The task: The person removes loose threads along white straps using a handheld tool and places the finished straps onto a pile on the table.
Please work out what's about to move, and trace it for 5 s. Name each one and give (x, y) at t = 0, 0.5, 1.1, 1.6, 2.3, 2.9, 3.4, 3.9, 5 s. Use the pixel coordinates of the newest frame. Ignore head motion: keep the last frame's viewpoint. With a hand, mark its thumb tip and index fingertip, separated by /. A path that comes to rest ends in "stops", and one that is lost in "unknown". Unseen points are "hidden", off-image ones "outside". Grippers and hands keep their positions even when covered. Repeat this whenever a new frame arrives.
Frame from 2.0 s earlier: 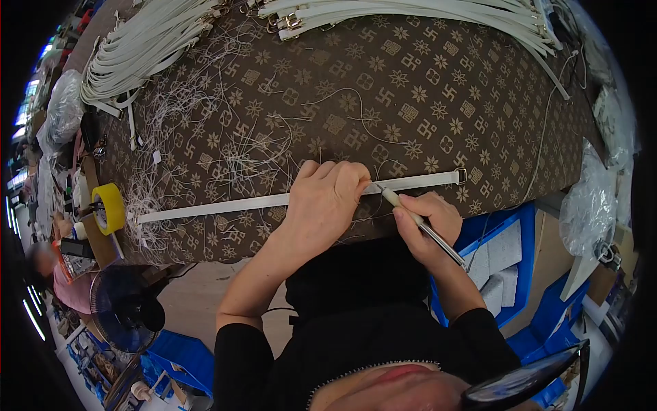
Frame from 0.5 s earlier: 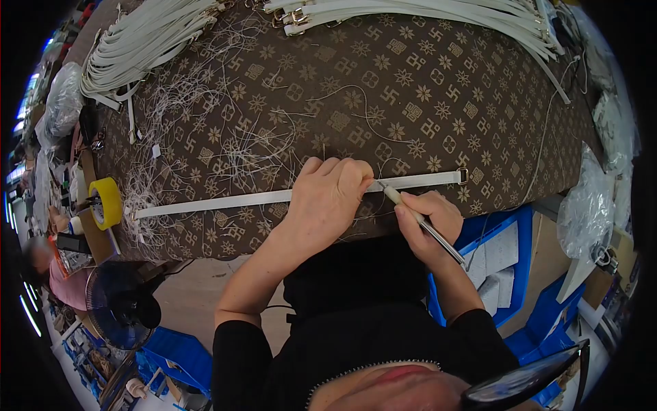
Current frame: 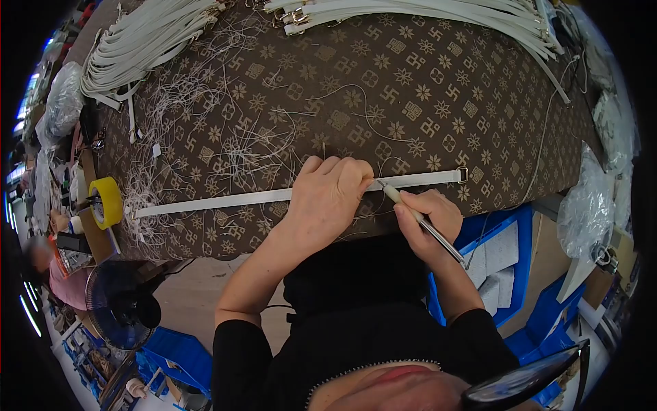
white strap with metal buckle: (284, 195) (284, 195) (284, 194) (284, 195) (279, 196) (277, 195) (278, 195) (278, 195) (270, 197)
pen-shaped metal thread tool with cream tip: (423, 222) (423, 222) (422, 224) (421, 226) (411, 226) (409, 225) (408, 225) (406, 226) (453, 227)
left hand: (362, 181)/(363, 175) (365, 181)/(363, 177) (365, 181)/(363, 177) (362, 181)/(362, 176) (357, 181)/(354, 174) (358, 180)/(355, 174) (358, 180)/(354, 175) (357, 180)/(354, 175) (332, 197)/(333, 195)
right hand: (396, 206)/(402, 196) (396, 206)/(402, 196) (395, 208)/(399, 199) (395, 209)/(400, 202) (383, 212)/(388, 200) (381, 210)/(385, 200) (380, 211)/(384, 201) (381, 212)/(380, 203) (424, 206)/(435, 194)

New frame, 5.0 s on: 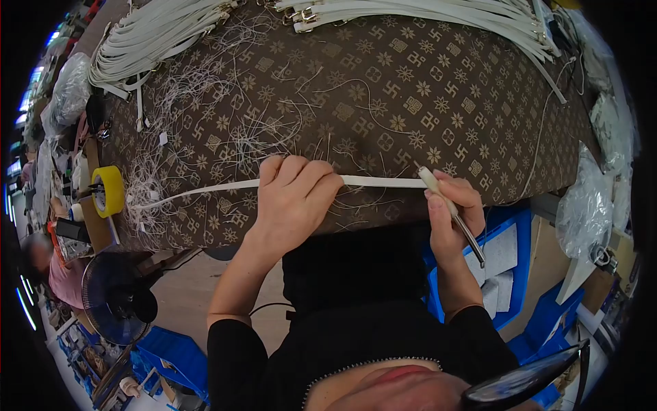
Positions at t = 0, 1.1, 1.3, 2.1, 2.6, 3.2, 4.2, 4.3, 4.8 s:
white strap with metal buckle: (275, 182) (290, 190) (286, 190) stops
pen-shaped metal thread tool with cream tip: (454, 214) (443, 204) (435, 224) (417, 230) (416, 229) hidden (412, 229) stops
left hand: (335, 186)/(337, 182) (367, 193)/(370, 188) (361, 188)/(362, 185) (363, 184)/(361, 180) stops
right hand: (425, 194)/(435, 181) (418, 189)/(426, 177) (408, 209)/(416, 199) (390, 214)/(397, 206) (389, 212)/(396, 205) unknown

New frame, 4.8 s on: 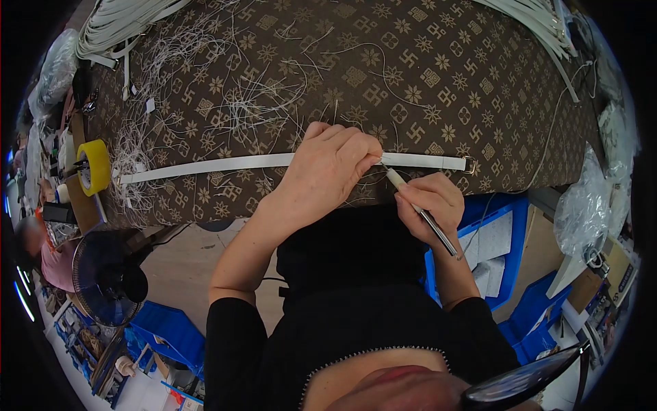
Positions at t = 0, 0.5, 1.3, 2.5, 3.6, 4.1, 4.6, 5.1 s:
pen-shaped metal thread tool with cream tip: (423, 213) (444, 207) (441, 173) (441, 174) hidden hidden (438, 171) (439, 172)
left hand: (374, 156)/(371, 154) (341, 158)/(354, 132) (354, 151)/(356, 144) (355, 157)/(356, 151) (349, 154)/(349, 149) (355, 160)/(358, 160) (359, 167)/(363, 166) (341, 180)/(343, 156)
right hand: (397, 192)/(400, 187) (417, 198)/(428, 186) (416, 154)/(417, 137) (413, 156)/(417, 138) unknown

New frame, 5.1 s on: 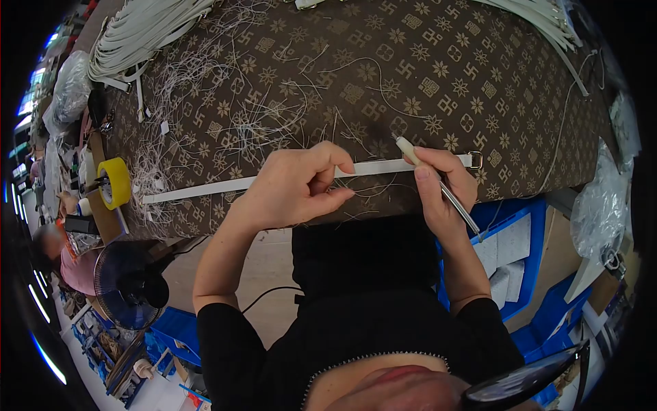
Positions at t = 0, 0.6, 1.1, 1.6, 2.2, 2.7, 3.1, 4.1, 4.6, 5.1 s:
white strap with metal buckle: (287, 178) (278, 179) (281, 177) (278, 178) (274, 173) stops
pen-shaped metal thread tool with cream tip: (439, 184) (440, 185) (439, 184) (443, 186) (426, 220) (420, 219) (419, 219) stops
left hand: (343, 196)/(344, 173) (350, 178)/(346, 167) (353, 179)/(352, 174) (352, 179)/(349, 175) (362, 164)/(359, 163) (363, 163)/(362, 158) stops

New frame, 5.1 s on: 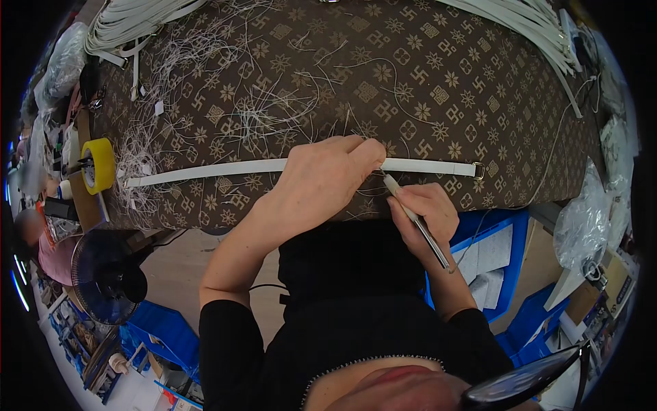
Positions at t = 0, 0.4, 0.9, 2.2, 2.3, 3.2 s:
white strap with metal buckle: (279, 165) (279, 165) (270, 168) (334, 139) (352, 119) hidden
pen-shaped metal thread tool with cream tip: (419, 222) (420, 225) (449, 222) (572, 174) (571, 158) (596, 126)
left hand: (373, 163)/(372, 155) (374, 158)/(369, 154) (347, 179)/(345, 156) (185, 188)/(187, 167) (194, 165)/(200, 149) (135, 57)/(138, 44)
right hand: (389, 200)/(398, 192) (389, 202)/(399, 195) (428, 209)/(433, 197) (572, 136)/(575, 130) (572, 124)/(575, 117) (598, 88)/(598, 73)

